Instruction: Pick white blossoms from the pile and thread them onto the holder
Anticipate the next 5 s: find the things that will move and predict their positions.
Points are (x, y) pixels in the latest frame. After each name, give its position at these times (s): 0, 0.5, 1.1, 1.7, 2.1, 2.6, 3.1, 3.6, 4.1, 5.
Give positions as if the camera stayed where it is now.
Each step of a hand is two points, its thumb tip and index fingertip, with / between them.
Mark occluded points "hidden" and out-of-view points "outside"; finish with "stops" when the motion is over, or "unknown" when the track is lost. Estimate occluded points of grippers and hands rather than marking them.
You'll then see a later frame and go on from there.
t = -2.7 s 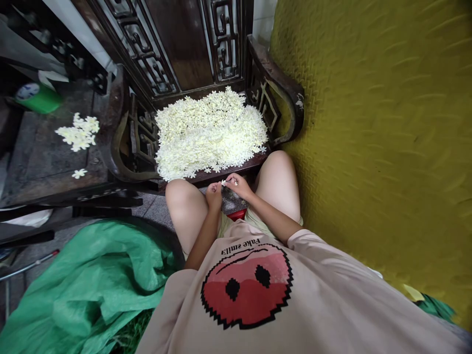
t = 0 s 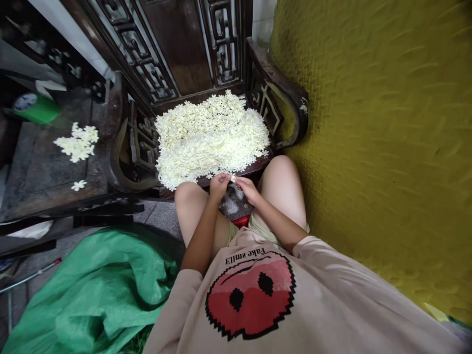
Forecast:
small stack of white blossoms: (233, 178) (235, 174) (239, 175) (227, 191) (249, 166) (251, 160) (234, 186) (225, 181) (227, 173) (222, 161)
left hand: (232, 175)/(230, 178) (232, 171)/(231, 174) (229, 175)/(225, 174) (215, 184)/(218, 184) (224, 190)/(226, 192) (228, 185)/(230, 187) (224, 184)/(227, 186) (223, 175)/(223, 177) (224, 172)/(224, 175) (220, 157)/(217, 161)
right hand: (234, 178)/(232, 182) (237, 175)/(237, 178) (242, 175)/(245, 181) (230, 190)/(233, 193) (249, 167)/(251, 172) (255, 161)/(258, 167) (234, 186)/(237, 192) (230, 178)/(230, 184) (230, 172)/(230, 177) (225, 156)/(225, 161)

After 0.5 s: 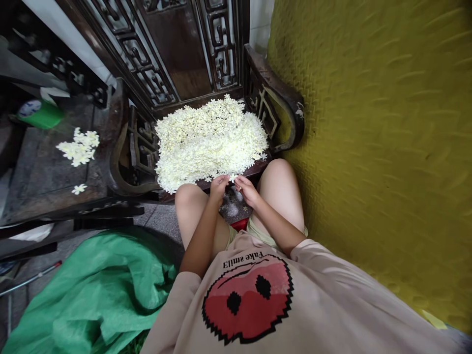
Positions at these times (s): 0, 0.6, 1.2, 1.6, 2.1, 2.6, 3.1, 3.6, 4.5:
small stack of white blossoms: (233, 178) (238, 179) (226, 194) (247, 169) (248, 164) (232, 189) (224, 185) (225, 177) (220, 165)
left hand: (231, 175)/(229, 178) (228, 179)/(223, 178) (214, 187)/(217, 188) (222, 194)/(225, 195) (226, 189)/(228, 191) (223, 188)/(226, 189) (221, 179)/(221, 181) (222, 176)/(223, 179) (218, 161)/(215, 165)
right hand: (235, 179)/(235, 182) (240, 179)/(243, 184) (229, 193)/(231, 197) (247, 170)/(249, 176) (252, 165)/(256, 170) (232, 190)/(235, 195) (228, 182)/(228, 187) (228, 175)/(229, 181) (223, 160)/(223, 164)

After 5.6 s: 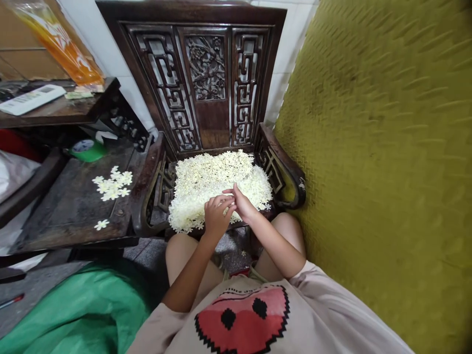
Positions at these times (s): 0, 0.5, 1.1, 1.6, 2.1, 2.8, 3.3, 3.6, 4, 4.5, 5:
small stack of white blossoms: (231, 198) (225, 209) (234, 221) (240, 220) (242, 217) (245, 217) (244, 219) (242, 218) (252, 216) (250, 213) (227, 213)
left hand: (234, 205)/(235, 200) (229, 212)/(225, 214) (230, 225)/(233, 228) (240, 221)/(237, 228) (246, 221)/(243, 224) (235, 218)/(235, 226) (241, 220)/(238, 225) (236, 218)/(238, 225) (225, 210)/(225, 214) (216, 194)/(213, 199) (223, 207)/(222, 209)
right hand: (233, 182)/(224, 193) (231, 213)/(228, 208) (237, 223)/(236, 217) (243, 224)/(242, 217) (249, 223)/(245, 218) (255, 217)/(252, 216) (247, 225)/(247, 215) (249, 217)/(243, 209) (251, 214)/(246, 214) (248, 211)/(248, 214) (230, 211)/(232, 216)

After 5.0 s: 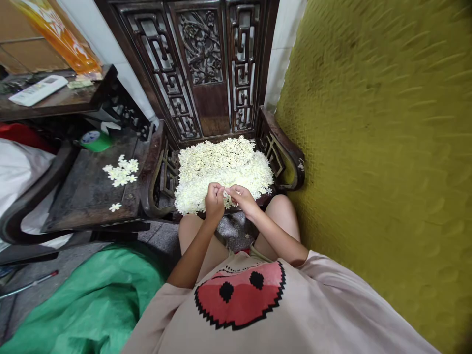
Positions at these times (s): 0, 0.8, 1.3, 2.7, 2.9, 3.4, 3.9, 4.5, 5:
small stack of white blossoms: (226, 193) (230, 190) (230, 190) (239, 193) (237, 194) (227, 192) (228, 193) (229, 194) (237, 192)
left hand: (222, 187)/(221, 189) (231, 192)/(228, 189) (227, 191)/(224, 185) (202, 185)/(202, 180) (230, 195)/(230, 190) (230, 195)/(228, 196) (232, 195)/(225, 201) (231, 196)/(222, 202) (213, 182)/(209, 189)
right hand: (227, 190)/(230, 195) (233, 189)/(234, 191) (230, 192)/(232, 192) (239, 187)/(236, 196) (240, 179)/(227, 191) (239, 180)/(225, 190) (232, 195)/(229, 191) (231, 195)/(231, 194) (239, 190)/(239, 190)

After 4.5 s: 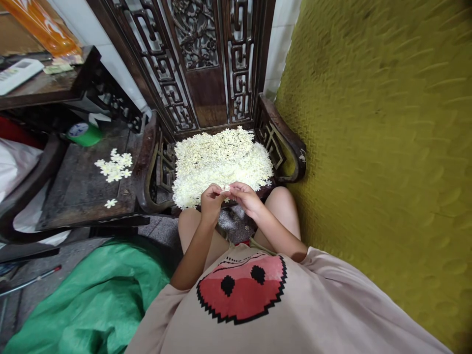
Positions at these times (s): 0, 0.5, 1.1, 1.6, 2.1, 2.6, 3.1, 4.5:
left hand: (230, 190)/(220, 197) (211, 176)/(207, 183) (231, 189)/(229, 189) (231, 190)/(228, 185) (232, 189)/(231, 188) stops
right hand: (230, 189)/(230, 188) (238, 184)/(238, 183) (236, 185)/(237, 184) (233, 187)/(234, 186) (234, 187)/(234, 187) (235, 186)/(235, 186) (233, 189)/(233, 187) (236, 185)/(235, 185)

